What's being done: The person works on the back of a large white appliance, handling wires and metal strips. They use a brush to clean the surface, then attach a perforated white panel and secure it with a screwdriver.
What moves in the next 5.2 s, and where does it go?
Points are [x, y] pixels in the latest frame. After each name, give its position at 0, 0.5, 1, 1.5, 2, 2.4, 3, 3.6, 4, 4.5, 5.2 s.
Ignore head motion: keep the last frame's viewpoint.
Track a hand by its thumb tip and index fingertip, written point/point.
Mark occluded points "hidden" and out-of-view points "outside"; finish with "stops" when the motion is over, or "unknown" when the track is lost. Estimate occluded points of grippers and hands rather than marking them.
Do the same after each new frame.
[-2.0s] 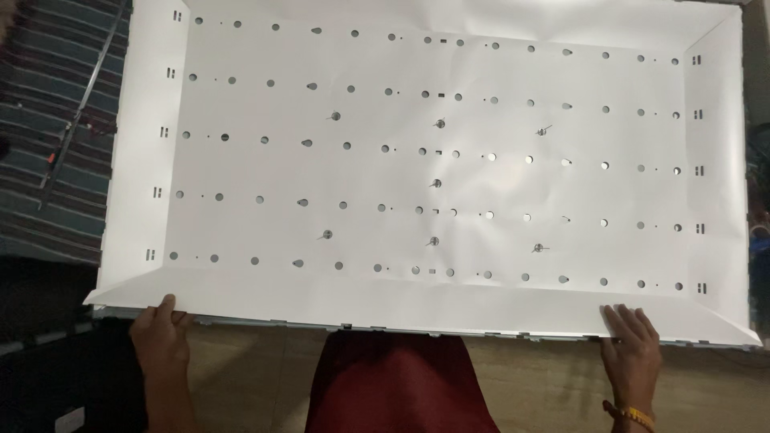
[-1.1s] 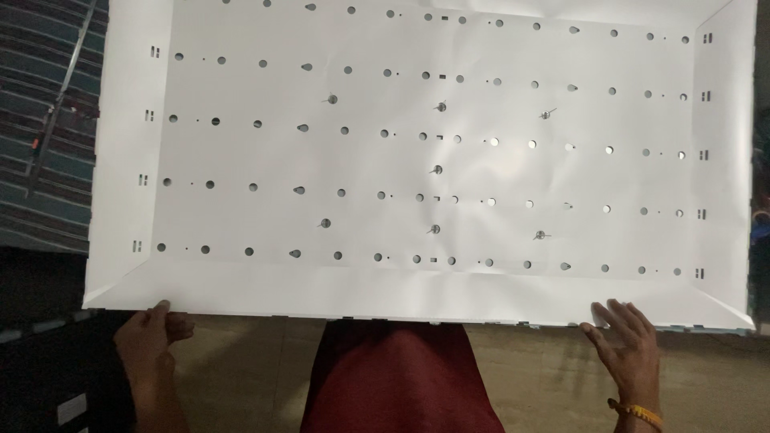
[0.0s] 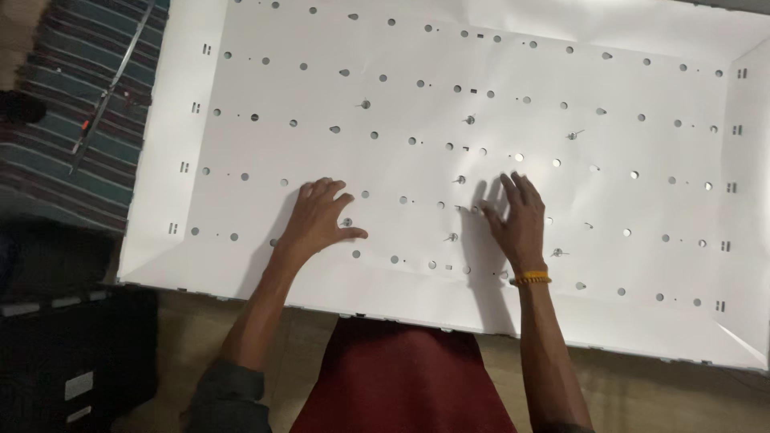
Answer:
left hand: [362, 238]/[352, 199] [452, 199]/[458, 169] [439, 209]/[455, 188] [451, 179]/[453, 147] [442, 88]/[431, 55] [449, 72]/[444, 40] [334, 34]/[320, 3] [250, 127]/[229, 100] [259, 184]/[241, 156] [245, 185]/[218, 161] [313, 203]/[291, 177]
right hand: [477, 206]/[501, 175] [455, 196]/[473, 164] [466, 202]/[466, 191] [467, 190]/[485, 158] [484, 106]/[499, 80] [461, 67]/[473, 40] [510, 55]/[539, 37] [496, 105]/[525, 82] [481, 165]/[502, 139] [488, 200]/[509, 176] [493, 291]/[504, 255]

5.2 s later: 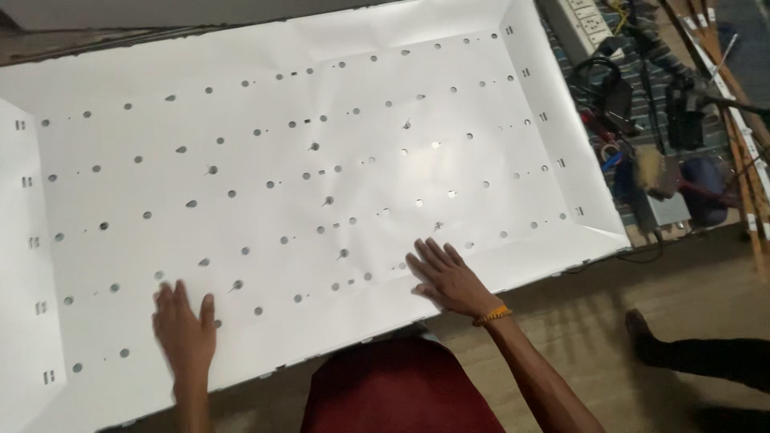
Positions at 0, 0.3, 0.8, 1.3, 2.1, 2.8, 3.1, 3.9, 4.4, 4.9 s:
paintbrush with dark red handle: [656, 172] [656, 172] [656, 172] [656, 172] [656, 172] [656, 172] [656, 172] [656, 172] [656, 172] [689, 156]
left hand: [210, 296]/[176, 282] [193, 322]/[154, 315] [337, 301]/[327, 290] [410, 324]/[398, 304] [353, 328]/[343, 320] [217, 328]/[217, 320] [217, 327]/[218, 319] [329, 285]/[329, 276] [470, 293]/[469, 282] [549, 229]/[547, 221]
right hand: [415, 288]/[410, 252] [496, 268]/[500, 238] [448, 308]/[450, 268] [481, 285]/[478, 255] [410, 313]/[398, 295] [292, 310]/[282, 297] [261, 314]/[256, 299] [376, 299]/[374, 283] [577, 261]/[577, 248] [704, 125]/[712, 112]

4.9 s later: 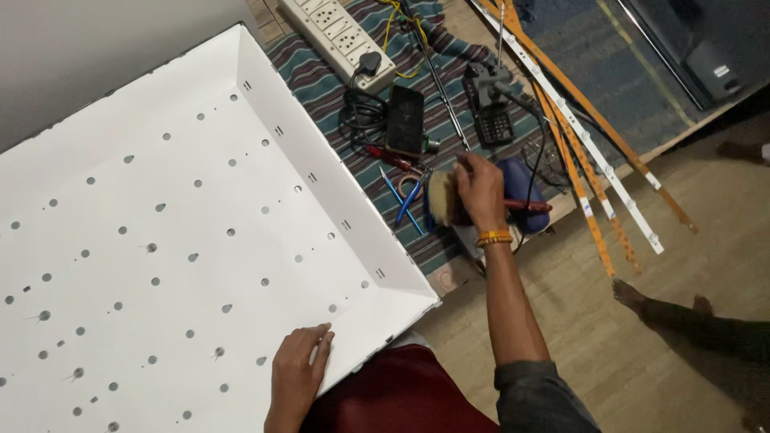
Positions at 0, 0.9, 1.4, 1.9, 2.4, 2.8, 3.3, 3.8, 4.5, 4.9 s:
paintbrush with dark red handle: [455, 200] [485, 148] stops
black smartphone: [405, 119] [423, 89] [458, 12] outside stops
left hand: [329, 337]/[326, 328] [407, 265]/[402, 255] [394, 276]/[388, 268] [432, 243]/[428, 236] [448, 232]/[444, 228] [455, 206]/[452, 202] [436, 136]/[437, 100] [434, 135]/[434, 94] [420, 93]/[430, 98] [416, 99]/[432, 102]
right hand: [454, 168]/[458, 153] [395, 135]/[423, 91] [439, 56]/[458, 34] [439, 133]/[425, 118] [448, 133]/[432, 127] [444, 101]/[431, 95] [449, 108]/[441, 100] [453, 126]/[438, 117] [448, 100]/[446, 97] [447, 87]/[442, 83]

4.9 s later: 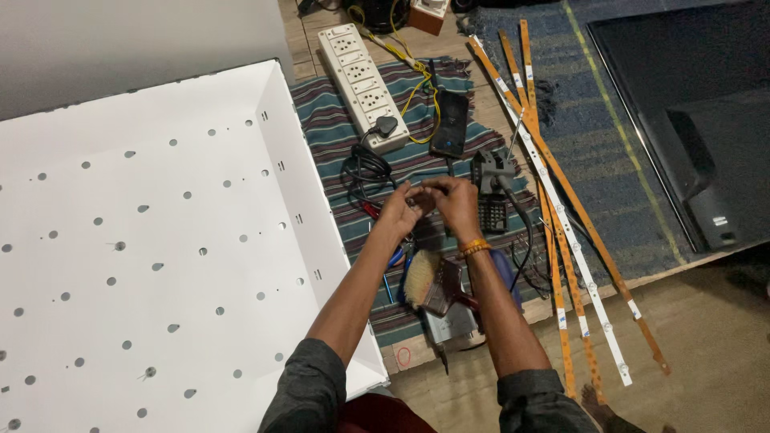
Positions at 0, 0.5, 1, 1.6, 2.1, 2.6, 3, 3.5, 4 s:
red-handled screwdriver: [372, 212] [372, 212] [372, 212] [372, 212] [372, 212] [372, 212] [372, 212] [372, 212] [297, 261]
small dark screws: [416, 198] [399, 197] [396, 196] [390, 200] [391, 203] [387, 209] [383, 214] [357, 229] [250, 290]
left hand: [407, 180]/[422, 188] [391, 177]/[410, 184] [389, 177]/[410, 184] [383, 180]/[403, 187] [386, 186]/[405, 192] [389, 189]/[397, 189] [384, 195]/[394, 201] [356, 210]/[367, 208] [250, 269]/[257, 267]
right hand: [432, 188]/[428, 182] [433, 217]/[426, 212] [433, 227]/[423, 214] [434, 201]/[433, 196] [415, 184]/[413, 180] [420, 213]/[426, 207] [415, 200]/[420, 200] [395, 226]/[403, 218] [382, 229]/[390, 220]

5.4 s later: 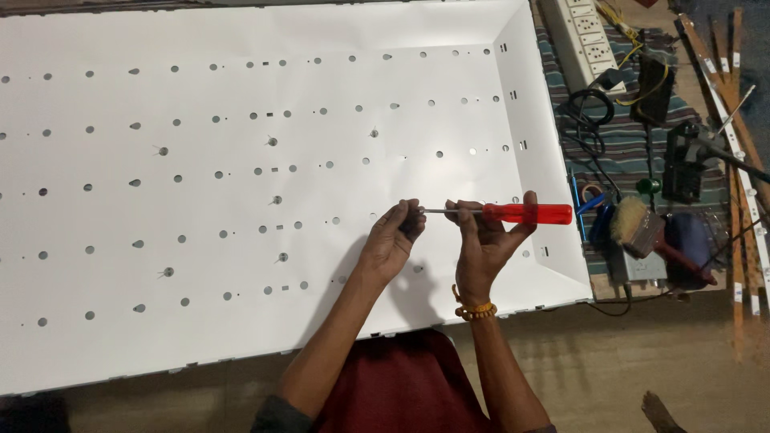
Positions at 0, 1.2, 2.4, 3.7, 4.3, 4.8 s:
red-handled screwdriver: [511, 213] hidden outside outside outside outside
small dark screws: [409, 225] [423, 242] [460, 284] stops
left hand: [403, 206]/[414, 206] [423, 215]/[435, 228] [468, 263]/[471, 265] stops
right hand: [465, 213]/[531, 192] [465, 228]/[465, 220] [508, 265]/[512, 260] [513, 258]/[513, 248] [501, 260]/[509, 253] [501, 260]/[503, 256]

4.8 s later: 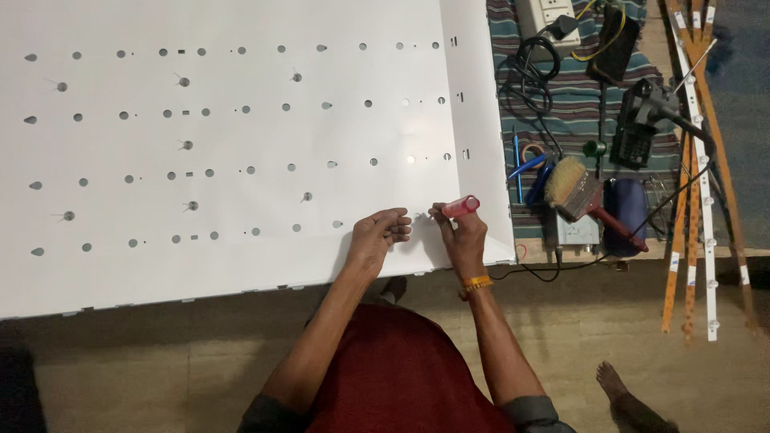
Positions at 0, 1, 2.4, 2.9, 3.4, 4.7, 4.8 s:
red-handled screwdriver: [458, 208] [485, 209] [483, 195] [496, 191] [480, 154] [462, 149] [464, 161]
small dark screws: [389, 233] [393, 226] [377, 209] [376, 208] [368, 211] [372, 200] [371, 203]
left hand: [397, 216]/[406, 214] [399, 210]/[407, 205] [388, 190]/[404, 195] [379, 181]/[399, 192] [372, 187]/[386, 195] [379, 186]/[390, 183] [379, 183]/[391, 181]
right hand: [434, 211]/[437, 207] [433, 208]/[432, 202] [428, 191]/[427, 184] [442, 183]/[440, 178] [443, 161]/[449, 147] [437, 163]/[439, 161] [439, 165]/[440, 159]

